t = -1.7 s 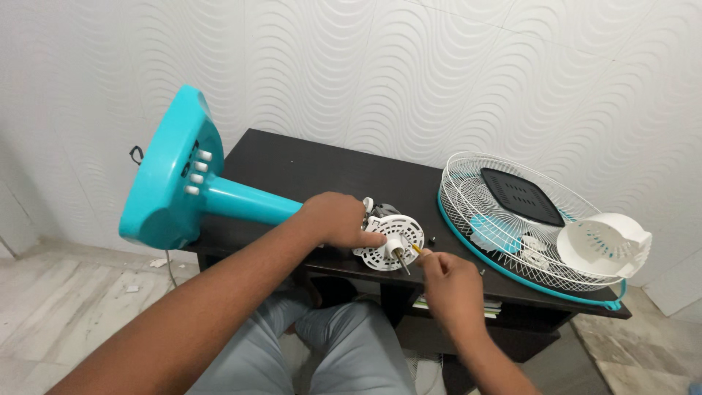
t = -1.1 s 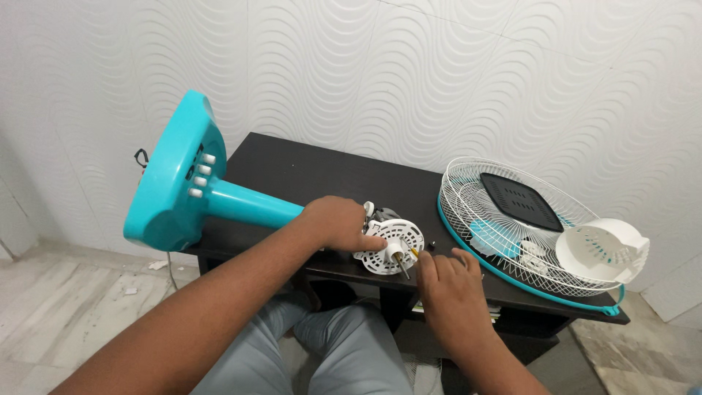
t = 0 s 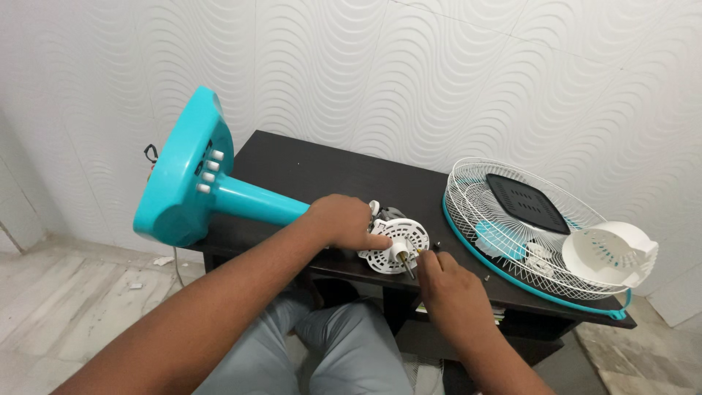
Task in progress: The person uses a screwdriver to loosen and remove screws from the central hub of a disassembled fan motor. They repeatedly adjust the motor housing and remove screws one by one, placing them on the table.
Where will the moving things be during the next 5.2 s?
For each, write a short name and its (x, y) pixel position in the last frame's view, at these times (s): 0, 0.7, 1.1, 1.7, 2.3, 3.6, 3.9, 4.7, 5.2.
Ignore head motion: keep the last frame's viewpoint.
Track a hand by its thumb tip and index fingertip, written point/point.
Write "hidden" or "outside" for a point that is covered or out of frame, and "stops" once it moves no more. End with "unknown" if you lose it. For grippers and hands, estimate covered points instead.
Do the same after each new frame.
yellow-handled screwdriver: (418, 253) (419, 255) (415, 255) (415, 253) (419, 250) (422, 250) (420, 248) (412, 297) (431, 287)
right hand: (416, 267)/(423, 261) (424, 272)/(432, 261) (417, 259)/(415, 264) (424, 279)/(424, 251) (423, 261)/(425, 254) (430, 248)/(417, 249) (429, 249)/(415, 248) (406, 301)/(412, 291) (421, 289)/(434, 283)

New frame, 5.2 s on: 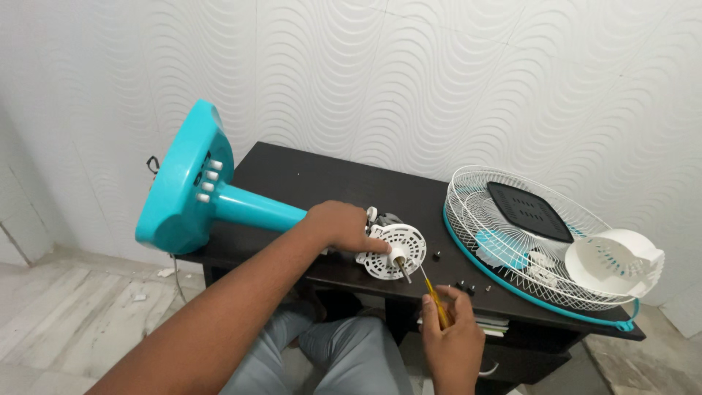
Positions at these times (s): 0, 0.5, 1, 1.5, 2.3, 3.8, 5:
yellow-handled screwdriver: (434, 296) (430, 287) (427, 286) (419, 282) (426, 278) stops
right hand: (425, 299)/(438, 292) (427, 295)/(432, 280) (425, 296)/(429, 280) (423, 288)/(420, 289) (430, 282)/(436, 292) (437, 287)/(442, 288) (439, 285)/(441, 285)

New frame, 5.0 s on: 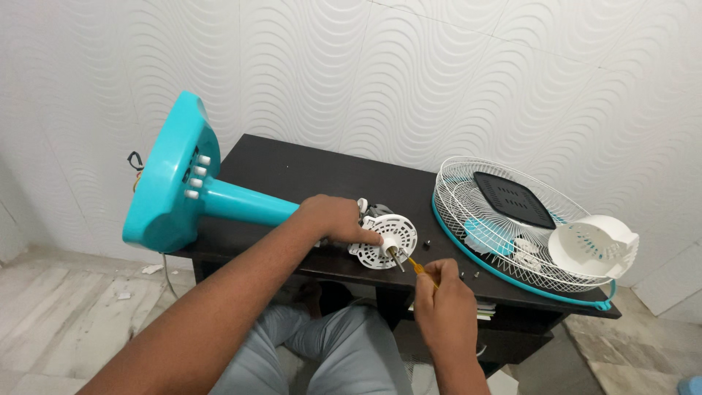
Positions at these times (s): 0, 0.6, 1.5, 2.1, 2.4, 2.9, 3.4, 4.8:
right hand: (427, 274)/(429, 274) (421, 268)/(423, 279) (414, 276)/(424, 271) (411, 275)/(422, 270) (416, 273)/(422, 277) (416, 267)/(422, 268) (416, 277)/(425, 272) (412, 274)/(415, 266)

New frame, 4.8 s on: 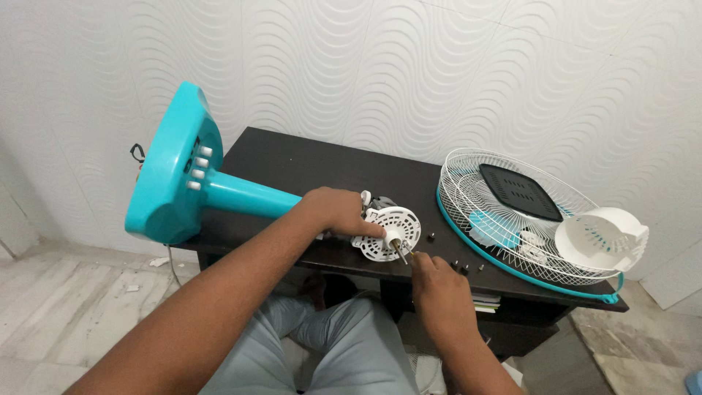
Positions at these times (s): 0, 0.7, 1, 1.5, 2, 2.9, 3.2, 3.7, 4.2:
yellow-handled screwdriver: (411, 253) (415, 255) (416, 255) (415, 257) (417, 254) (416, 257) (408, 249) (408, 253) (415, 315)
left hand: (382, 239)/(349, 226) (380, 239)/(345, 227) (380, 240)/(347, 228) (379, 239)/(347, 227) (379, 238)/(344, 230) (378, 238)/(344, 231) (376, 238)/(345, 229) (377, 238)/(346, 226) (390, 218)/(353, 222)
right hand: (416, 267)/(419, 259) (422, 254)/(413, 259) (417, 259)/(422, 258) (422, 254)/(415, 262) (418, 263)/(422, 257) (417, 261)/(419, 257) (412, 265)/(414, 256) (413, 253)/(404, 256) (413, 318)/(419, 304)

